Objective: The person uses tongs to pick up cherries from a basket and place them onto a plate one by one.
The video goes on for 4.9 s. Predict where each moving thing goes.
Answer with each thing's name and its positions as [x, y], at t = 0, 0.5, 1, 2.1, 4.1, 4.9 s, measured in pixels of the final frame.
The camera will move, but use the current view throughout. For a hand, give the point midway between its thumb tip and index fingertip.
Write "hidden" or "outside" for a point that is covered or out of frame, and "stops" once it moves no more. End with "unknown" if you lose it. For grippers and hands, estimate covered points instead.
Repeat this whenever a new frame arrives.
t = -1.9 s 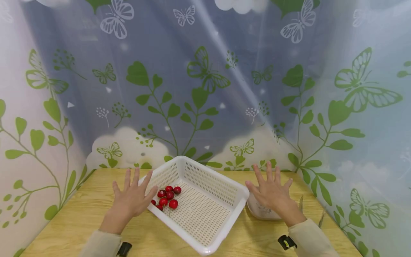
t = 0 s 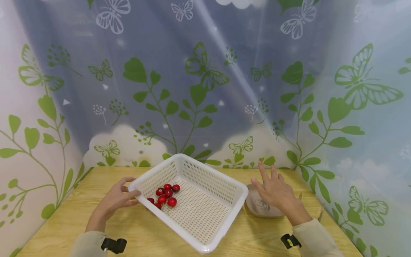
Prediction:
metal tongs: [310, 220] [310, 220] [310, 220] [307, 225] hidden [281, 176]
right hand: [253, 168] [254, 168] [266, 173] [297, 210] unknown

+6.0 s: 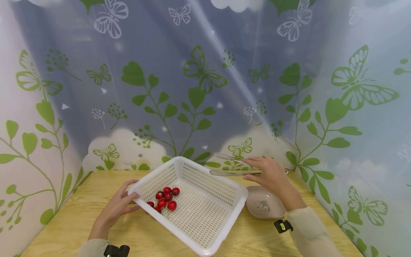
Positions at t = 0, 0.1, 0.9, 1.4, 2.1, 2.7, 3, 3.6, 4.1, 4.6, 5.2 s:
metal tongs: [247, 168] [244, 168] [218, 167] [211, 167] [200, 167] [197, 170] [197, 172] [195, 178] [195, 180] [195, 176] [196, 165]
red cherry: [176, 191] [176, 191] [176, 191] [176, 191] [176, 191] [176, 191] [176, 191] [176, 191] [175, 191] [174, 185] [171, 171]
right hand: [241, 167] [239, 167] [217, 165] [210, 165] [199, 166] [196, 169] [195, 172] [194, 176] [194, 179] [195, 175] [196, 164]

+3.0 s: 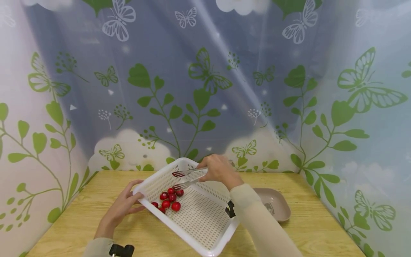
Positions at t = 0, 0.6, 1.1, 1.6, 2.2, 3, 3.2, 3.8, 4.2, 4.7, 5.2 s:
metal tongs: [201, 173] [199, 179] [198, 182] [199, 177] [200, 166] [210, 166] [215, 169] [232, 177] [246, 178] [260, 181] [271, 180]
red cherry: [180, 192] [180, 192] [179, 192] [178, 186] [175, 172] [182, 170] [186, 172] [201, 178] [212, 176] [225, 178] [235, 176]
right hand: [199, 173] [198, 178] [198, 181] [199, 176] [200, 165] [209, 165] [213, 167] [229, 175] [242, 177] [255, 181] [265, 179]

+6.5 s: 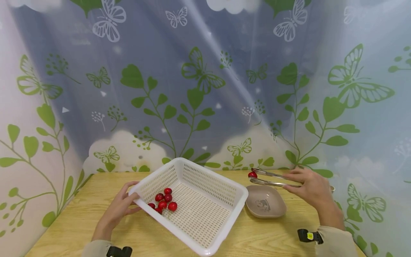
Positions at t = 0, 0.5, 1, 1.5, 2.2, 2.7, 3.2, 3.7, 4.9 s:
metal tongs: [288, 181] [289, 189] [285, 194] [284, 195] [284, 195] [288, 185] [278, 180] [269, 181] [216, 166]
red cherry: [252, 176] [255, 187] [253, 194] [253, 197] stops
right hand: [279, 179] [279, 187] [276, 192] [275, 194] [276, 193] [278, 182] [270, 178] [262, 179] [216, 164]

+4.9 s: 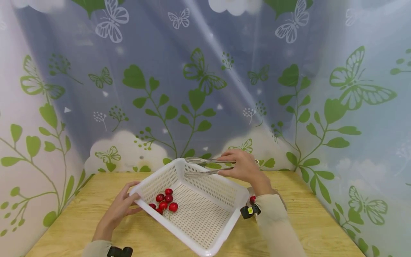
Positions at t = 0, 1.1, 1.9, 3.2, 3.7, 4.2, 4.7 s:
metal tongs: [217, 166] [188, 173] [188, 177] [191, 183] [190, 181] [188, 175] [185, 171]
red cherry: [169, 191] [169, 191] [169, 191] [169, 191] [167, 189] [165, 181] [159, 176]
right hand: [217, 165] [190, 171] [190, 175] [190, 181] [190, 179] [190, 174] [187, 169]

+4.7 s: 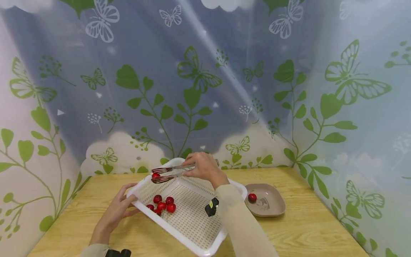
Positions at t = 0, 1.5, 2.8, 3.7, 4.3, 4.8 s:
metal tongs: [182, 171] [204, 168] [243, 172] [276, 174] [288, 180] [293, 186]
red cherry: [156, 177] [172, 174] [208, 174] [237, 174] [252, 181] [259, 186]
right hand: [183, 169] [203, 167] [239, 171] [265, 173] [277, 179] [282, 184]

